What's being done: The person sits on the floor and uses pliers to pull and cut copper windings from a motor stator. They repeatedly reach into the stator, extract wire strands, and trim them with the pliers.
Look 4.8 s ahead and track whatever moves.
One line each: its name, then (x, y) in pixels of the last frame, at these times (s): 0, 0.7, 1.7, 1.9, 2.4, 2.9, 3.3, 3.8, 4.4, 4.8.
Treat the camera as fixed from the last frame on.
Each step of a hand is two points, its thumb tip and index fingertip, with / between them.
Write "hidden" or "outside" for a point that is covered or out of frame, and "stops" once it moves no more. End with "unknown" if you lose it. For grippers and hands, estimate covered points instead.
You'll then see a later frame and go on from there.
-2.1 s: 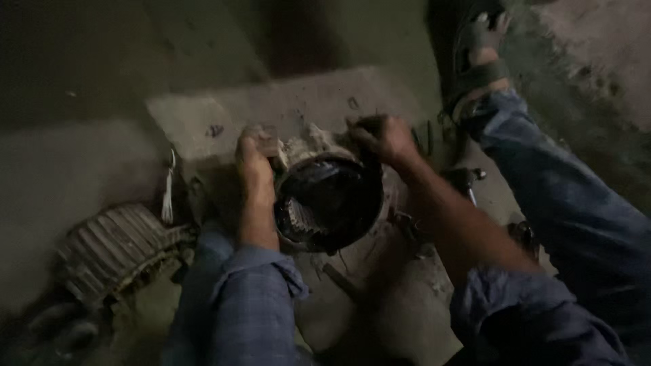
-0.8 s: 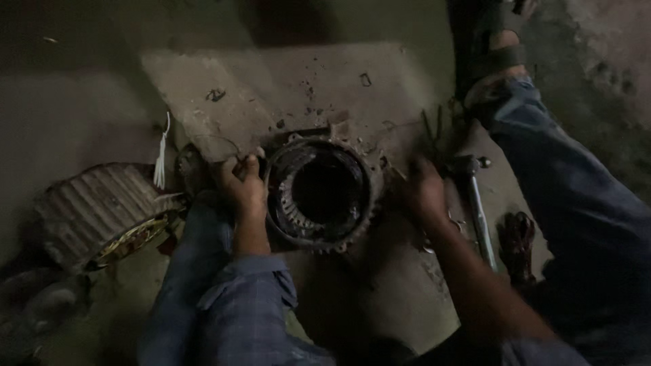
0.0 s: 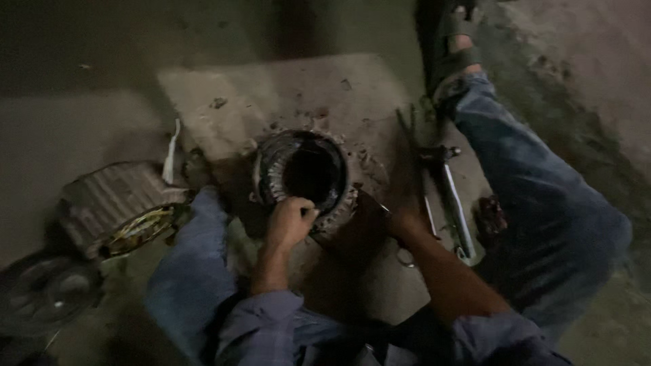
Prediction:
large metal shears: (393, 222) (378, 246) (388, 244) (388, 243) (389, 241) (365, 226) (366, 225) (370, 229) (358, 216) (353, 208)
left hand: (316, 210)/(311, 205) (319, 191)/(314, 189) (371, 218)/(378, 224) (369, 215)/(375, 221) (368, 207)/(364, 216) (354, 209)/(353, 210) (361, 214)/(366, 225) (361, 210)/(371, 226) (349, 206)/(355, 221) (353, 216)/(356, 220)
right hand: (387, 218)/(395, 224) (389, 269)/(385, 240) (406, 289)/(410, 261) (400, 290)/(402, 257) (404, 272)/(410, 256) (372, 258)/(392, 253) (389, 262)/(398, 255) (384, 253)/(391, 266) (368, 248)/(370, 254) (364, 244)/(369, 251)

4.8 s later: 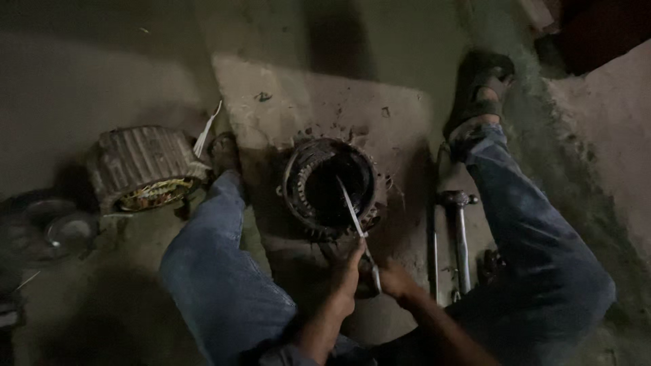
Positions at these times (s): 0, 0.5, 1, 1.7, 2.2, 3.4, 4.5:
large metal shears: (360, 233) (355, 220) (360, 228) (361, 232) (371, 246) (407, 257) (373, 278)
left hand: (361, 240)/(359, 245) (361, 240)/(361, 243) (375, 252)/(381, 260) (380, 254)/(379, 264) (344, 215)/(328, 179) (339, 207)/(334, 196) (362, 233)/(372, 239)
right hand: (362, 270)/(364, 279) (359, 240)/(356, 251) (365, 254)/(374, 273) (369, 265)/(376, 276) (372, 278)/(385, 287) (409, 292)/(411, 287) (407, 267)/(376, 304)

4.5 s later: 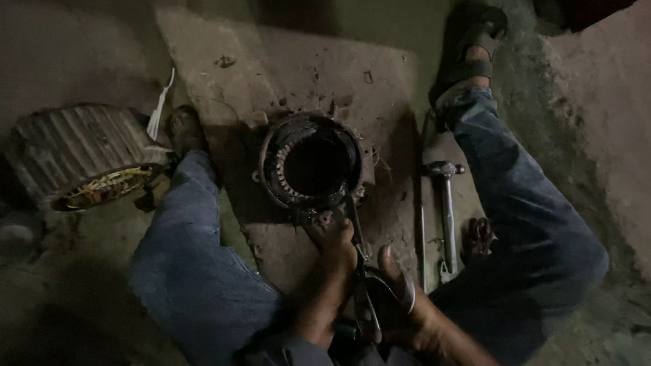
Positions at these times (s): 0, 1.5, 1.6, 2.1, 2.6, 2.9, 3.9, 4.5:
large metal shears: (359, 262) (336, 202) (333, 199) (336, 206) (337, 203) (340, 210) (337, 206) (342, 221)
left hand: (344, 215)/(355, 220) (341, 218)/(348, 226) (340, 217)/(342, 224) (349, 226)/(347, 226) (352, 217)/(351, 221) (355, 228)/(349, 233) (356, 224)/(352, 240) (362, 245)/(363, 256)
right hand: (396, 252)/(364, 290) (339, 226)/(339, 229) (335, 230)/(331, 220) (344, 229)/(345, 241) (344, 218)/(338, 229) (350, 235)/(357, 253) (348, 227)/(351, 227) (348, 252)/(353, 266)

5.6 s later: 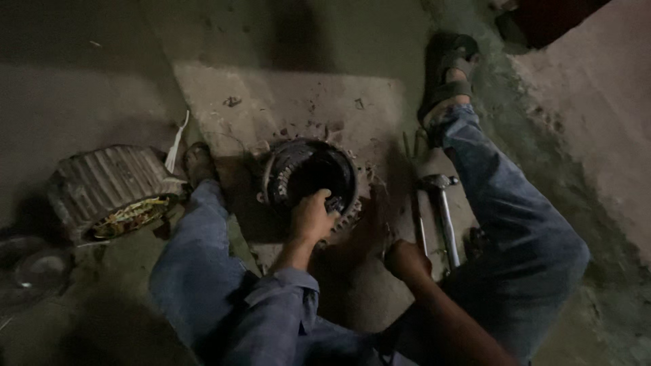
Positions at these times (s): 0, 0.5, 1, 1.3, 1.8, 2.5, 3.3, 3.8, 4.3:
large metal shears: (388, 232) (358, 254) (358, 254) (358, 254) (375, 242) (381, 233) (391, 258) (388, 258) (364, 230)
left hand: (337, 213)/(326, 190) (320, 214)/(312, 200) (319, 220)/(311, 203) (308, 219)/(301, 208) (319, 212)/(312, 186) (332, 187)/(330, 156) (371, 231)/(361, 234) (369, 227)/(372, 235) (364, 227)/(353, 222)
right hand: (394, 259)/(397, 255) (339, 220)/(372, 188) (334, 205)/(357, 182) (344, 192)/(358, 182) (359, 239)/(361, 238) (366, 239)/(376, 223) (396, 303)/(402, 265) (402, 307)/(392, 268) (381, 259)/(378, 239)

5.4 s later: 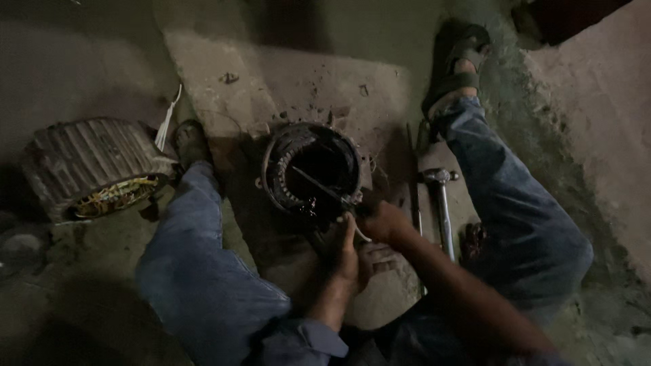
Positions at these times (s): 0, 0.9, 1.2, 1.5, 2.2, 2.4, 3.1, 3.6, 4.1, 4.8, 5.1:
large metal shears: (340, 201) (345, 206) (348, 207) (352, 221) (393, 228) (381, 234) (377, 240) (372, 237) (386, 239) (379, 248) (378, 244)
left hand: (345, 216)/(368, 221) (358, 218)/(370, 213) (359, 226)/(375, 228) (363, 237)/(376, 235) (325, 193)/(303, 159) (332, 196)/(319, 167) (328, 200)/(315, 172) (338, 196)/(328, 195) (330, 172)/(317, 161) (366, 229)/(370, 230) (366, 227)/(374, 228)
right hand: (356, 221)/(364, 220) (365, 238)/(382, 239) (363, 236)/(376, 248) (373, 250)/(383, 246) (385, 254)/(389, 258) (384, 262)/(388, 266) (369, 270)/(383, 262) (373, 265)/(380, 267) (389, 263)/(390, 272) (386, 294)/(406, 246) (386, 286)/(384, 238)

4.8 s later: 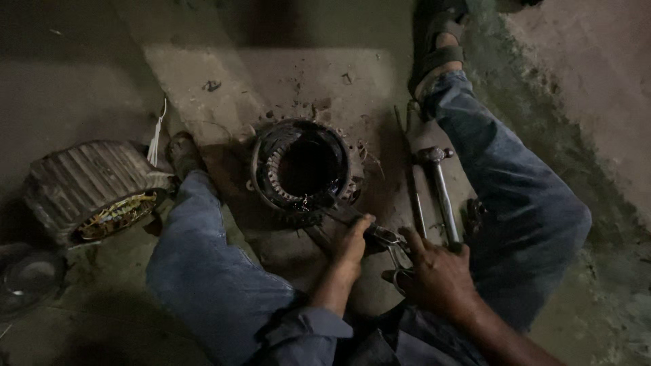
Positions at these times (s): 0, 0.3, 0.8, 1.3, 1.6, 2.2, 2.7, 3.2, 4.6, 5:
large metal shears: (380, 235) (378, 231) (382, 233) (373, 233) (364, 228) (361, 232) (348, 232) (336, 197) (335, 198) (337, 203)
left hand: (367, 218)/(372, 219) (367, 216)/(375, 216) (372, 219)/(354, 224) (365, 213)/(357, 226) (356, 202)/(336, 209) (355, 209)/(353, 222) (332, 218)/(348, 222) (345, 219)/(360, 218) (353, 216)/(370, 215) (352, 221)/(361, 219)
right hand: (390, 280)/(405, 229) (387, 272)/(381, 224) (385, 265)/(380, 228) (388, 274)/(391, 233) (376, 264)/(379, 235) (360, 258)/(373, 236) (363, 263)/(357, 234) (350, 218)/(358, 216) (353, 230)/(364, 238) (353, 226)/(369, 229)

